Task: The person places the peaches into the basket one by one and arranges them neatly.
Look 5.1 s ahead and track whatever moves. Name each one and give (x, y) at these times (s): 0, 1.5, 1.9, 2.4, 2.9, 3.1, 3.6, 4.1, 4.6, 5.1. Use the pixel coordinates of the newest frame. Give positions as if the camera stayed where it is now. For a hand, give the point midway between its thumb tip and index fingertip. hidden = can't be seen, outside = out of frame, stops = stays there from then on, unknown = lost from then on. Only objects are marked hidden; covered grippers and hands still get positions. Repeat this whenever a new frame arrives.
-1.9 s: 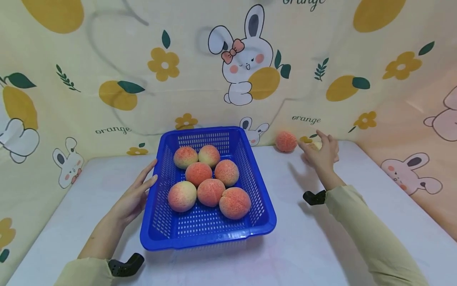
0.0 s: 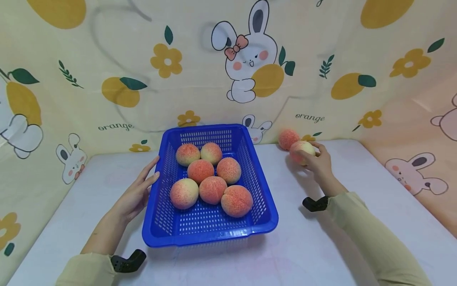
yellow and pink peach: (302, 153) (268, 143) (257, 144) (242, 150) (229, 159) (224, 164) (209, 183) (202, 201) (195, 213) (190, 219)
right hand: (309, 146) (273, 135) (262, 137) (247, 142) (232, 153) (225, 159) (209, 177) (202, 198) (194, 210) (189, 216)

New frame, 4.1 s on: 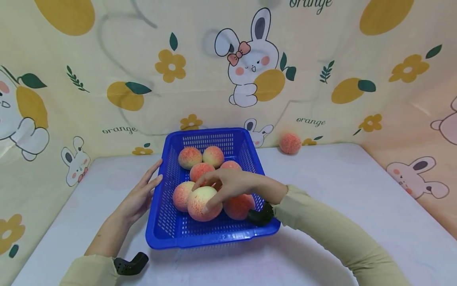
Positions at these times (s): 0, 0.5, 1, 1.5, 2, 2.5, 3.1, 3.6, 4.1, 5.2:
yellow and pink peach: (204, 203) (197, 215) (193, 221) (187, 223) stops
right hand: (205, 200) (197, 212) (192, 218) (192, 214) (206, 180) (243, 135) (269, 123) (280, 125) (286, 133) (295, 135)

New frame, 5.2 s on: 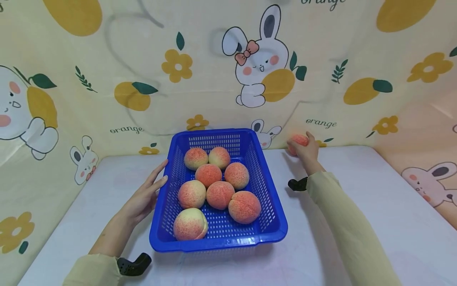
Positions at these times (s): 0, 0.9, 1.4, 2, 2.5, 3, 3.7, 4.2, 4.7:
pink peach: (298, 145) (293, 149) (277, 136) (251, 144) (231, 164) (219, 186) (217, 211) (219, 217) (221, 223)
right hand: (304, 136) (298, 141) (283, 128) (256, 137) (234, 158) (222, 179) (219, 206) (221, 213) (223, 222)

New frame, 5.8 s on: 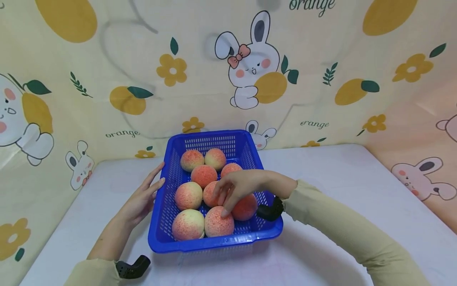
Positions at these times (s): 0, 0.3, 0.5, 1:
right hand: (222, 208) (227, 202) (231, 191) (251, 164)

